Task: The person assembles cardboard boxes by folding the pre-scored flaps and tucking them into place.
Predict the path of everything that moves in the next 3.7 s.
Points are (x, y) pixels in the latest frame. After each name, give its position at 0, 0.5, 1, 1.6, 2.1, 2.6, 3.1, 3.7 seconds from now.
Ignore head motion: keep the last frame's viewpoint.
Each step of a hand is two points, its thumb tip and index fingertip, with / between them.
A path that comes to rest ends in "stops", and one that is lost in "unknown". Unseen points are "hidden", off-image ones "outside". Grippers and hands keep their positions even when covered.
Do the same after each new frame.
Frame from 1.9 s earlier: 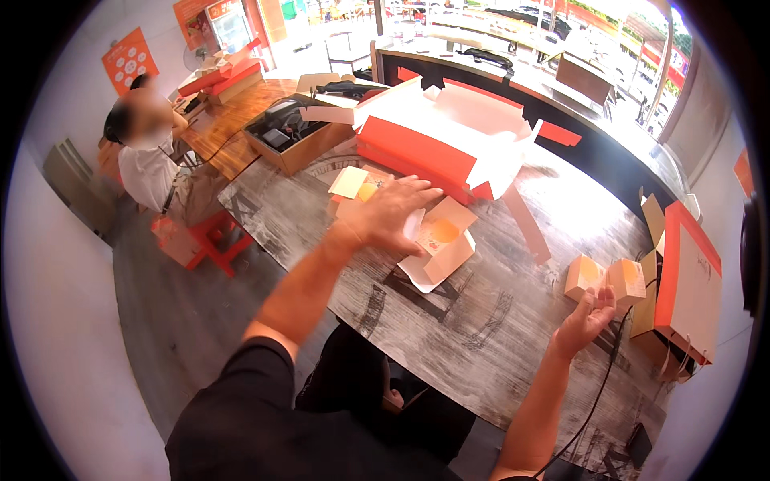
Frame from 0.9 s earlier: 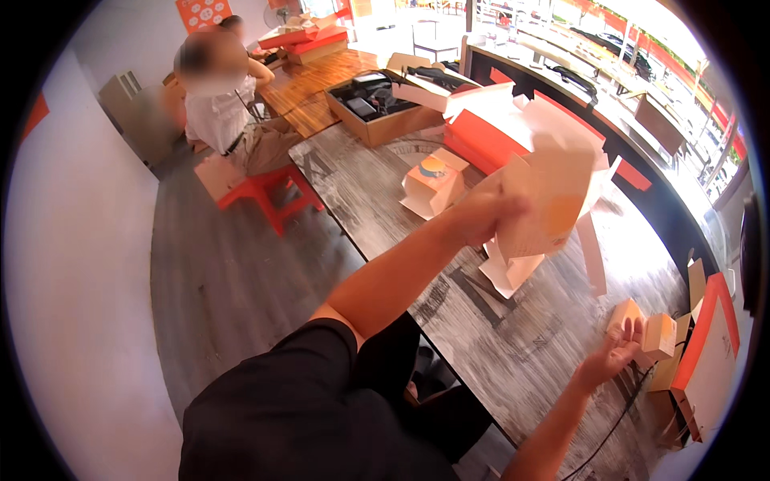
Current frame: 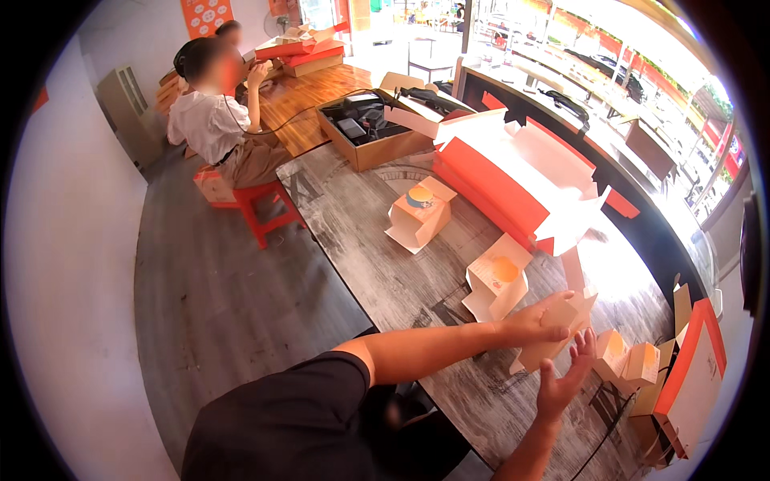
small orange printed carton: (556, 331) (563, 340) (556, 349) (548, 358) (546, 361) (544, 360) (540, 363) (536, 367)
left hand: (567, 334)/(572, 291) (560, 307)/(576, 298) (563, 311)/(570, 313) (562, 310)/(558, 324) (563, 314)/(557, 327) (561, 313)/(561, 315) (565, 316)/(560, 324) (566, 334)/(564, 324)
right hand: (548, 358)/(589, 332) (589, 362)/(579, 339) (583, 353)/(595, 330) (573, 351)/(586, 330) (577, 351)/(572, 345) (577, 352)/(583, 343) (577, 351)/(577, 341) (578, 354)/(580, 350)

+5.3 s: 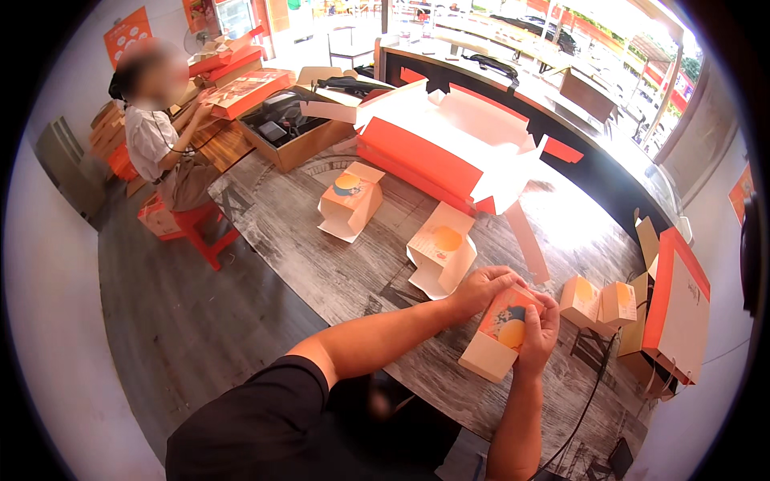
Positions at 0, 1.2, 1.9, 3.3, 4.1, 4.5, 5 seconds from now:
small orange printed carton: (505, 329) (535, 324) (536, 290) (504, 304) (513, 313) (516, 314) (510, 315)
left hand: (512, 277)/(524, 288) (507, 322)/(544, 285) (519, 297)/(526, 255) (504, 262)/(512, 269) (516, 296)/(522, 282) (515, 298)/(522, 284) (511, 296)/(516, 286)
right hand: (533, 307)/(537, 294) (559, 304)/(552, 299) (542, 310)/(565, 284) (512, 308)/(520, 302) (537, 306)/(537, 296) (538, 306)/(536, 302) (534, 305)/(532, 300)

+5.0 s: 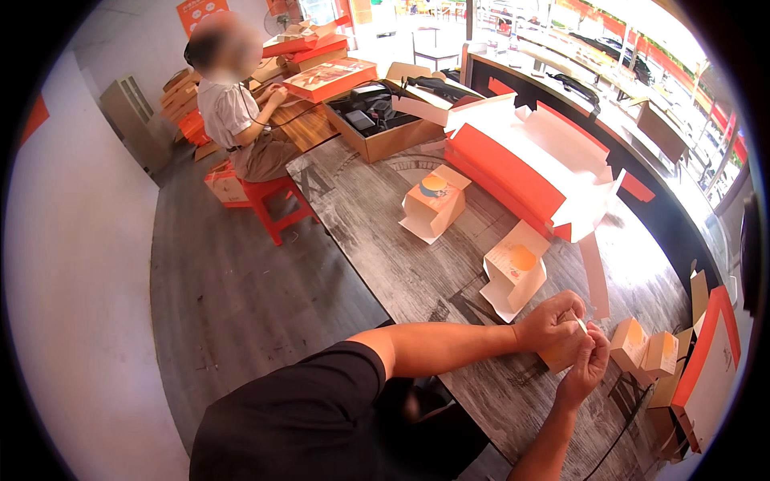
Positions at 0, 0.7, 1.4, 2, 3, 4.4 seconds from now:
small orange printed carton: (564, 345) (564, 348) (565, 345) (574, 341) (577, 340) (639, 340)
left hand: (569, 326)/(576, 317) (576, 325)/(576, 329) (574, 326)/(584, 321) (568, 331)/(585, 317) (566, 327)/(590, 312) (574, 315)/(579, 301)
right hand: (588, 339)/(587, 334) (591, 342)/(585, 338) (579, 340)/(585, 332) (580, 343)/(589, 331) (582, 339)/(588, 328) (649, 367)/(650, 370)

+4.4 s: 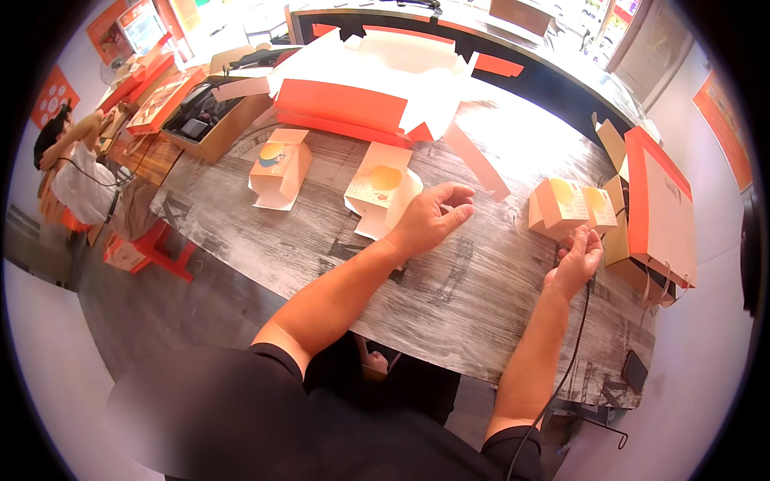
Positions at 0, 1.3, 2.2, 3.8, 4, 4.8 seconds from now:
small orange printed carton: (381, 190) (457, 241) (475, 233) (469, 246) (467, 246) (457, 249)
left hand: (469, 210)/(470, 193) (465, 269)/(475, 191) (455, 192)/(464, 173) (471, 215)/(473, 192) (468, 210)/(472, 191) (448, 205)/(463, 201)
right hand: (585, 228)/(589, 230) (468, 257)/(480, 226) (497, 234)/(503, 203) (507, 228)/(505, 219) (504, 226)/(502, 220) (473, 236)/(484, 215)

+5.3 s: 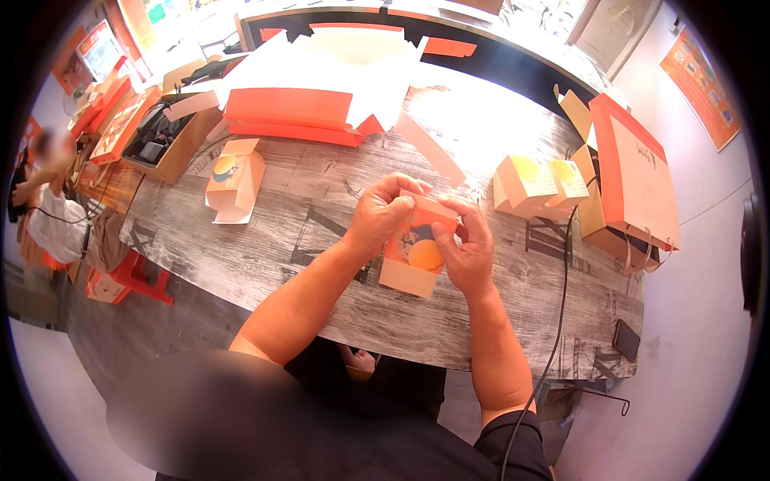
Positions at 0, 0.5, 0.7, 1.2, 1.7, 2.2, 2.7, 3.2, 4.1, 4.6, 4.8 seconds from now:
small orange printed carton: (419, 244) (424, 254) (424, 255) (438, 251) (464, 237) (449, 194) (440, 217) (434, 226) (432, 228) stops
left hand: (411, 201)/(418, 194) (415, 204)/(418, 205) (422, 209)/(421, 210) (436, 219)/(438, 199) (424, 230)/(452, 188) (430, 215)/(422, 179) (428, 216)/(432, 184) (426, 202)/(425, 194) (433, 212)/(425, 183) (419, 210)/(424, 191) (418, 210)/(427, 195)
right hand: (435, 225)/(441, 202) (443, 224)/(443, 207) (442, 223)/(443, 208) (465, 209)/(456, 202) (488, 203)/(478, 202) (485, 212)/(482, 186) (462, 218)/(465, 208) (460, 219)/(469, 208) (455, 219)/(458, 212) (445, 226)/(450, 218) (441, 229)/(449, 218)

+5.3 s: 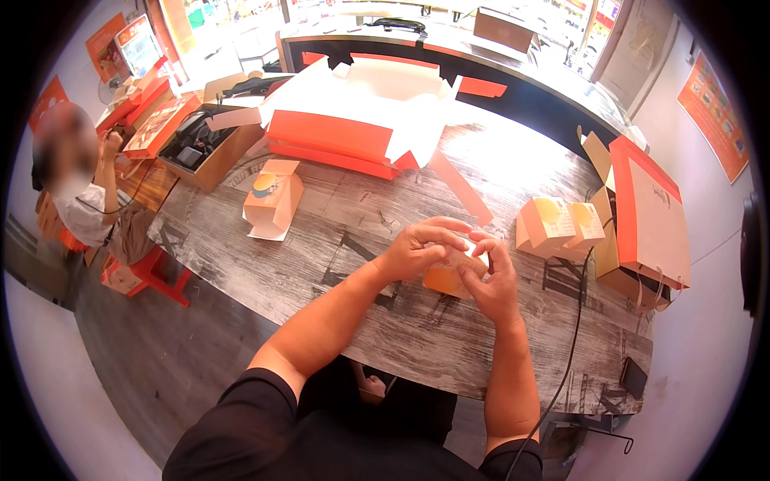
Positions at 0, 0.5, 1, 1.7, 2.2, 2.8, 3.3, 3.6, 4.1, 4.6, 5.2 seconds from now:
small orange printed carton: (455, 267) (459, 265) (460, 262) (467, 260) (465, 251) stops
left hand: (444, 252)/(464, 251) (456, 270)/(469, 266) (443, 262)/(456, 255) (450, 257)/(458, 249) (448, 239)/(453, 223) (458, 274)/(463, 219) (454, 265)/(466, 227) (452, 259)/(465, 229) (454, 250)/(461, 236) (456, 246)/(463, 239) (454, 246)/(458, 242)
right hand: (462, 269)/(475, 256) (471, 272)/(485, 271) (475, 269)/(484, 267) (475, 265)/(484, 261) (466, 272)/(477, 257) (459, 277)/(472, 252) (460, 278)/(474, 250) (460, 278)/(477, 250) (471, 269)/(479, 249) (471, 266)/(479, 256) (472, 258)/(477, 248)

